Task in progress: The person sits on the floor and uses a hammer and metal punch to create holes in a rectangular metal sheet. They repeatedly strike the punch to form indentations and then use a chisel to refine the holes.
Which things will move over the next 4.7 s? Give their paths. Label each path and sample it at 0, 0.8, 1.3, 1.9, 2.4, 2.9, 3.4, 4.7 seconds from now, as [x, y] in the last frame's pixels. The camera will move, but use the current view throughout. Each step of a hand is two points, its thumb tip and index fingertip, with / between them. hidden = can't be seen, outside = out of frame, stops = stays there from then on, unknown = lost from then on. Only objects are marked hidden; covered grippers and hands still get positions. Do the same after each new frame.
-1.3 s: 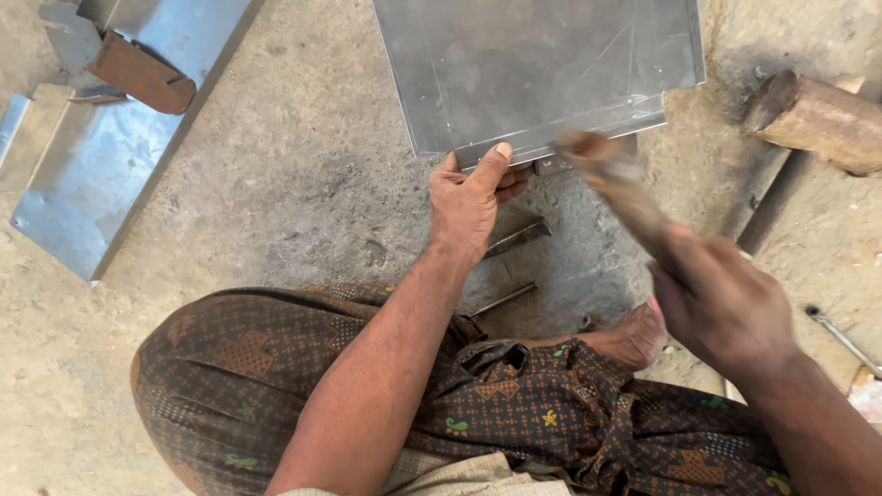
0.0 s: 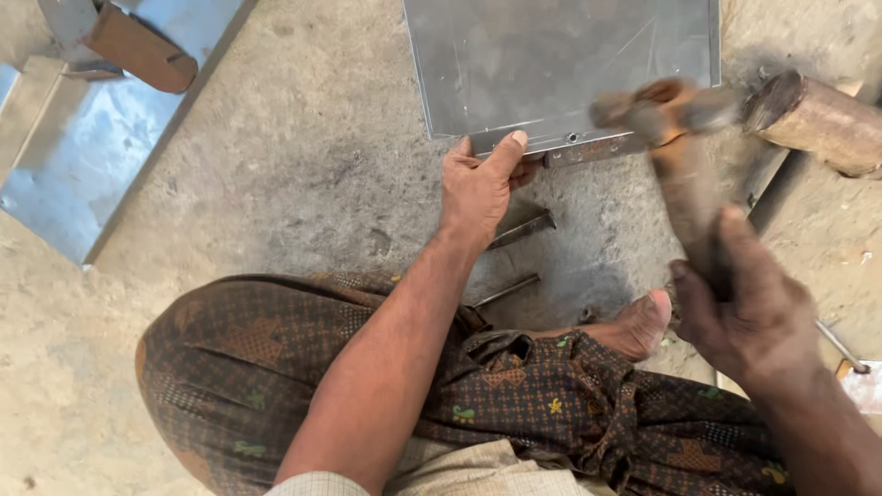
notched square metal sheet: [562, 48] [557, 31] [637, 52] [593, 344] [581, 380] [135, 365] [251, 374] [265, 380]
wooden-handled hammer with rusty head: [692, 214] [719, 211] [665, 254] hidden hidden [667, 248] stops
thin metal punch: [507, 291] [507, 291] [507, 291] [507, 291] [507, 291] [507, 291] [514, 296] [335, 433]
left hand: [516, 144]/[511, 144] [520, 143]/[516, 143] [563, 224]/[552, 218] outside/[342, 378] outside/[453, 439] outside [150, 461]/[159, 436] [163, 469]/[192, 432]
right hand: [665, 278]/[698, 211] [713, 270]/[755, 217] [696, 294]/[757, 245] outside/[862, 481] outside [670, 376]/[681, 323] [539, 308]/[533, 293] [292, 435]/[290, 421]

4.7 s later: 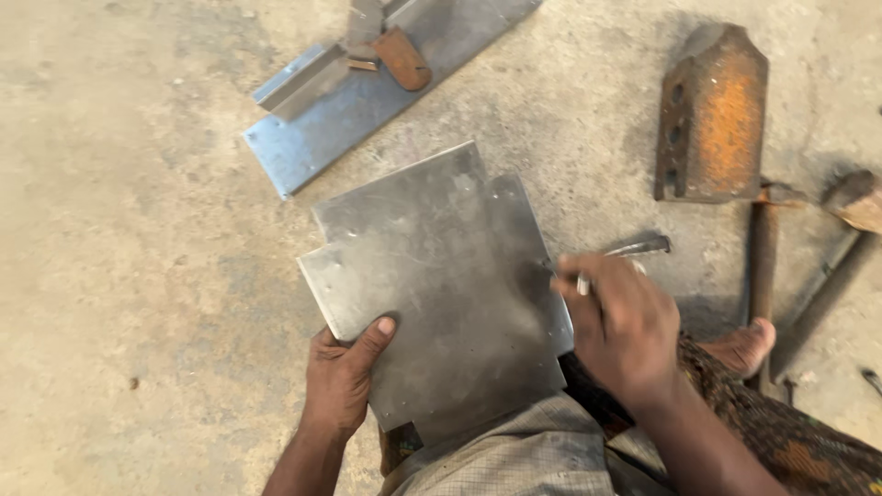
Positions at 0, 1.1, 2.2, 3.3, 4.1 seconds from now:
notched square metal sheet: [438, 296] [283, 255] [312, 258] [312, 258] hidden
wooden-handled hammer with rusty head: [763, 276] [763, 276] [763, 276] [788, 254] [853, 263]
small rusty metal plate: [402, 59] [402, 59] [402, 59] [778, 125] [740, 121]
thin metal punch: [584, 284] hidden hidden [664, 328] [664, 328]
left hand: [386, 321]/[390, 313] [223, 317]/[238, 303] [344, 209]/[320, 205] [787, 112]/[766, 109] [759, 125]/[695, 95]
right hand: [552, 278]/[559, 264] [650, 303]/[667, 273] [651, 299]/[667, 273] [798, 286]/[826, 261] outside

